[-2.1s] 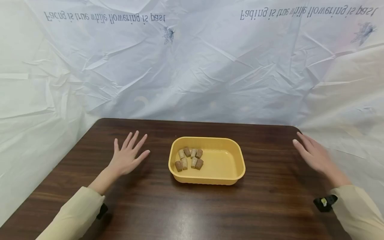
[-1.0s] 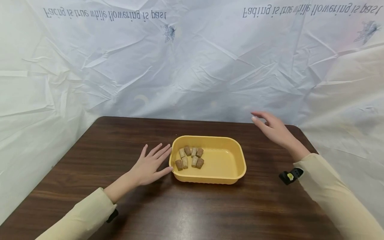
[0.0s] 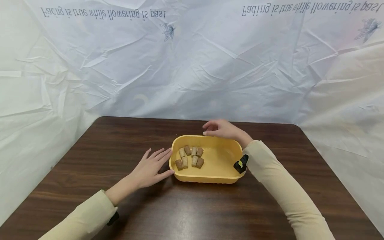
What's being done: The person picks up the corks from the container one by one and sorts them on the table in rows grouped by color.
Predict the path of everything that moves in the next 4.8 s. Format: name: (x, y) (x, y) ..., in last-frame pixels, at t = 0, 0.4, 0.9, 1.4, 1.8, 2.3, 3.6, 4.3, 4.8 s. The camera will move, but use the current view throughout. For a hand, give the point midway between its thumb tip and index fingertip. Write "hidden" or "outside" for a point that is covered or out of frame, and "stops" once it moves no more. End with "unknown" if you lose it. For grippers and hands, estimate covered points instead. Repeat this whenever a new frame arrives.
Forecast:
dark brown cork: (200, 163) (200, 163) (200, 163) (200, 163) (200, 161) (200, 160) (212, 138) (233, 136) (246, 140)
right hand: (205, 131) (201, 140) (203, 151) (202, 159) (202, 163) (202, 165) (214, 139) (235, 140) (248, 142)

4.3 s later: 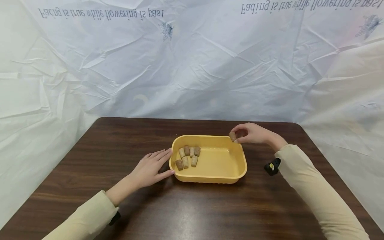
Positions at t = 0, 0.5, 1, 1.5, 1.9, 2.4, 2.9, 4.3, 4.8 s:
dark brown cork: (233, 136) (246, 140) (249, 144) stops
right hand: (235, 139) (249, 142) (252, 146) (253, 145) (253, 145) (254, 144) (245, 127) (198, 143) (199, 150)

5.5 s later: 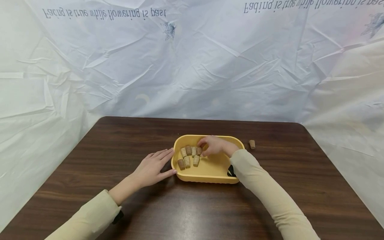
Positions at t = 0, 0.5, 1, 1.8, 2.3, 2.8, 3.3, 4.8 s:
dark brown cork: (199, 151) (199, 151) (200, 148) (216, 139) (231, 141) (243, 141) (258, 144) (264, 144)
right hand: (200, 151) (199, 153) (200, 149) (216, 140) (232, 142) (245, 142) (261, 144) (267, 144)

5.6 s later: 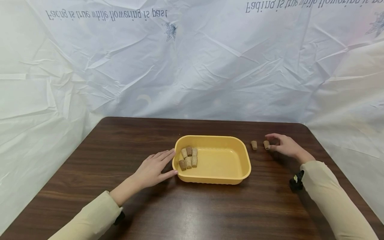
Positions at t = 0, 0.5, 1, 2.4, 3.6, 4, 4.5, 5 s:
dark brown cork: (190, 151) (190, 151) (190, 151) (190, 151) (189, 151) (190, 150) (195, 140) (209, 139)
right hand: (271, 142) (255, 134) (224, 129) (190, 149) (188, 153) (188, 152) (194, 141) (208, 140)

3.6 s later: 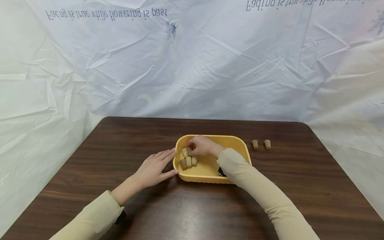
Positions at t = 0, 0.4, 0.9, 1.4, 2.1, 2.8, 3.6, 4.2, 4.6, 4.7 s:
dark brown cork: (190, 151) (190, 150) (196, 140) (209, 139) (230, 136) (250, 143) (268, 150) (282, 148) (282, 144) (281, 144)
right hand: (188, 152) (188, 151) (194, 141) (208, 139) (230, 138) (253, 143) (272, 150) (286, 147) (286, 143) (285, 143)

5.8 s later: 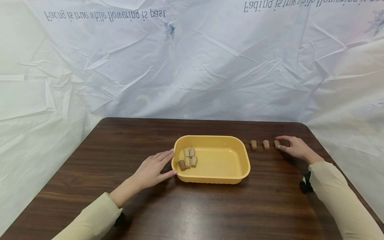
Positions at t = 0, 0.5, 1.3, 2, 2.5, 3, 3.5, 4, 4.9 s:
dark brown cork: (182, 165) (182, 165) (182, 165) (182, 165) (182, 165) (182, 165) (181, 164) (181, 164) (189, 145)
right hand: (281, 143) (273, 134) (226, 128) (193, 141) (187, 154) (183, 162) (181, 166) (182, 167) (190, 146)

